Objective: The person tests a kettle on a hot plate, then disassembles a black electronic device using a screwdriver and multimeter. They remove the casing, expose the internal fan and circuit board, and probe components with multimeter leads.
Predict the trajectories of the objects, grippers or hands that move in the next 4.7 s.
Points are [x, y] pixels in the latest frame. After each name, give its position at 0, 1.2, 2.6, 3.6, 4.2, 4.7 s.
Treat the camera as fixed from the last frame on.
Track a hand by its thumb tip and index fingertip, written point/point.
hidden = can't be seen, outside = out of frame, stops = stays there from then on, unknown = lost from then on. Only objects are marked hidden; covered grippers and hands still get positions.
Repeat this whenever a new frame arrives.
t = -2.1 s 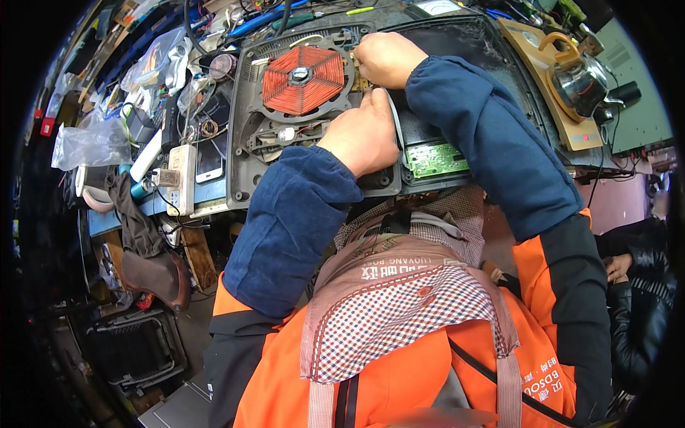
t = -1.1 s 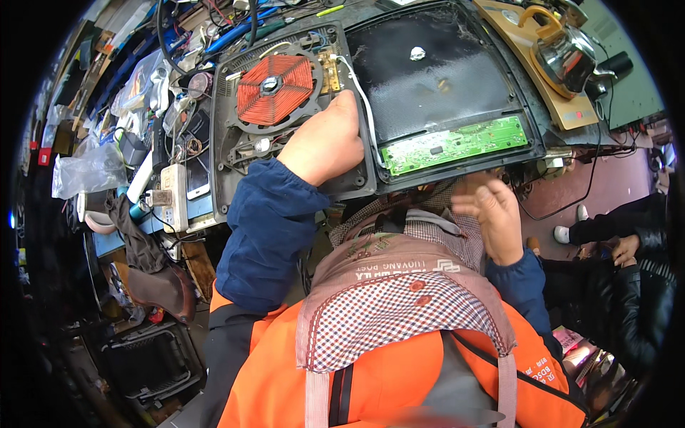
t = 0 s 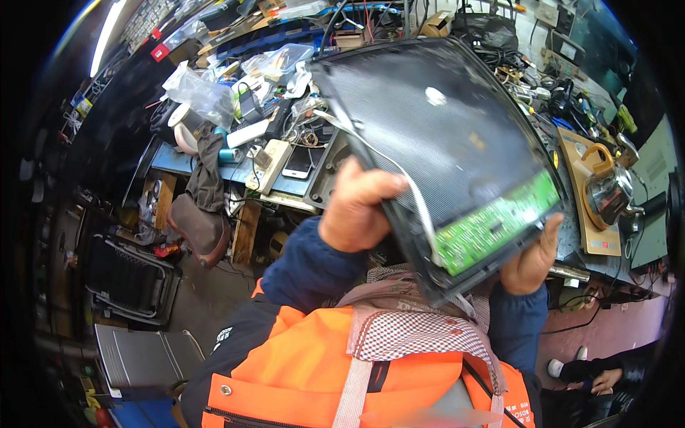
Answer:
black cooker top cover with green circuit board: [441, 160] [268, 60] [310, 56] stops
induction cooker base with copper coil and fan: [326, 177] [326, 177] [405, 161] [447, 147] stops
analog multimeter: [515, 118] [515, 118] [515, 118] [515, 118] [514, 130] [573, 158]
red multimeter probe with lead: hidden [507, 146] [507, 146] [507, 146] [507, 146] [530, 152]
left hand: [395, 178]/[408, 153] [248, 53]/[252, 52] [353, 200]/[365, 210] [390, 148]/[384, 134] [429, 197]/[435, 183] [426, 192]/[434, 180]
right hand: [554, 219]/[532, 197] [451, 218]/[460, 209] [434, 169]/[432, 173] [506, 207]/[505, 201] [528, 126]/[528, 126] [593, 161]/[594, 153]

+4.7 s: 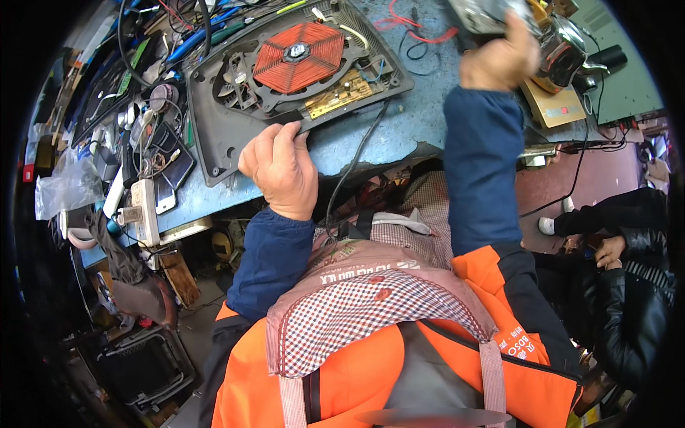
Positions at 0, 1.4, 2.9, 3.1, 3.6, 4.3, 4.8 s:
analog multimeter: [487, 15] [62, 370] [471, 98] [471, 98] [471, 98] [464, 93] [463, 93]
red multimeter probe with lead: [412, 26] [402, 47] [433, 268] [391, 282] [267, 214] [282, 121] [314, 118]
black multimeter probe with lead: [413, 47] [382, 50] hidden [366, 270] [441, 222] [465, 129] [475, 133]
right hand: [519, 14]/[517, 3] [394, 17]/[398, 24] [438, 256]/[446, 249] [392, 272]/[385, 257] [462, 211]/[472, 171] [454, 116]/[478, 110] [470, 120]/[473, 104]

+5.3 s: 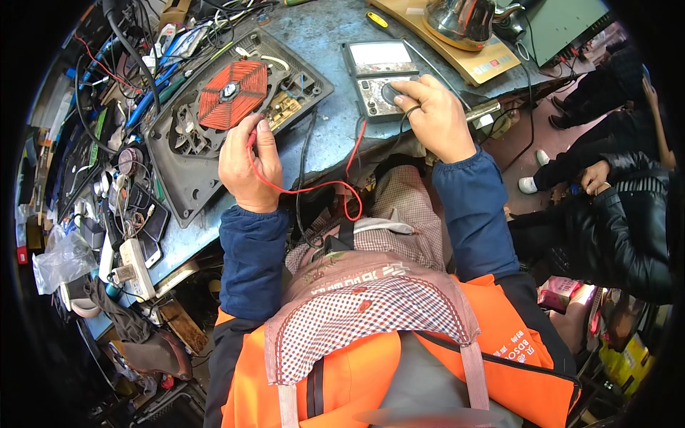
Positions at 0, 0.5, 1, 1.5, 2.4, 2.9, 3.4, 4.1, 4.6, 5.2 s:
red multimeter probe with lead: [253, 139] [265, 142] [256, 132] [248, 128] [264, 114] [260, 112] [261, 112] [257, 111] [258, 113] [251, 126]
black multimeter probe with lead: [411, 110] [415, 126] [349, 123] [312, 113] [303, 121] [298, 123] [300, 126] [299, 127] [298, 131] [287, 137]
left hand: [262, 123]/[259, 117] [274, 132]/[268, 127] [273, 119]/[260, 122] [266, 115]/[256, 120] [280, 102]/[267, 107] [281, 103]/[266, 108] [279, 104]/[266, 108] [276, 104]/[263, 107] [274, 111]/[264, 110] [253, 112]/[249, 114]
right hand: [398, 99]/[396, 86] [381, 86]/[360, 87] [317, 117]/[320, 111] [305, 118]/[304, 106] [292, 125]/[294, 113] [291, 128]/[292, 116] [292, 130]/[289, 116] [291, 131]/[291, 118] [292, 133]/[292, 123] [280, 137]/[283, 125]

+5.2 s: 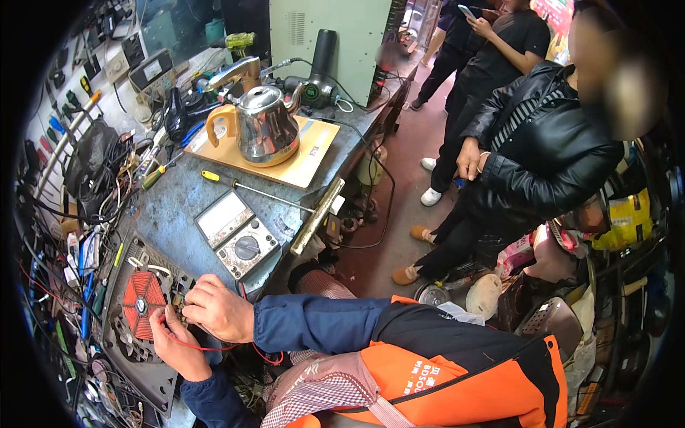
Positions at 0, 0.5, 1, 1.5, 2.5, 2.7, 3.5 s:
induction cooker base with copper coil and fan: [148, 321] [148, 321] [148, 321] [148, 321] [195, 339] [195, 327] [191, 343]
analog multimeter: [238, 234] [238, 234] [238, 234] [221, 226] [202, 232] stops
red multimeter probe with lead: [169, 330] [212, 378] outside outside stops
black multimeter probe with lead: [198, 321] [210, 349] [254, 342] hidden hidden hidden hidden
long screwdriver with yellow and black handle: [236, 185] [236, 185] [236, 185] [236, 185] [236, 185] [235, 172] [223, 166]
left hand: [166, 309]/[164, 311] [200, 354]/[186, 333] outside/[238, 424] [195, 427]/[179, 420] [282, 344]/[272, 337] [284, 332]/[271, 322] [166, 410]/[157, 405]
right hand: [194, 323]/[190, 314] [210, 353]/[201, 350] [261, 343]/[252, 342] [240, 258]/[228, 230] [219, 243]/[210, 240] [273, 185]/[272, 174] [216, 241]/[213, 239]

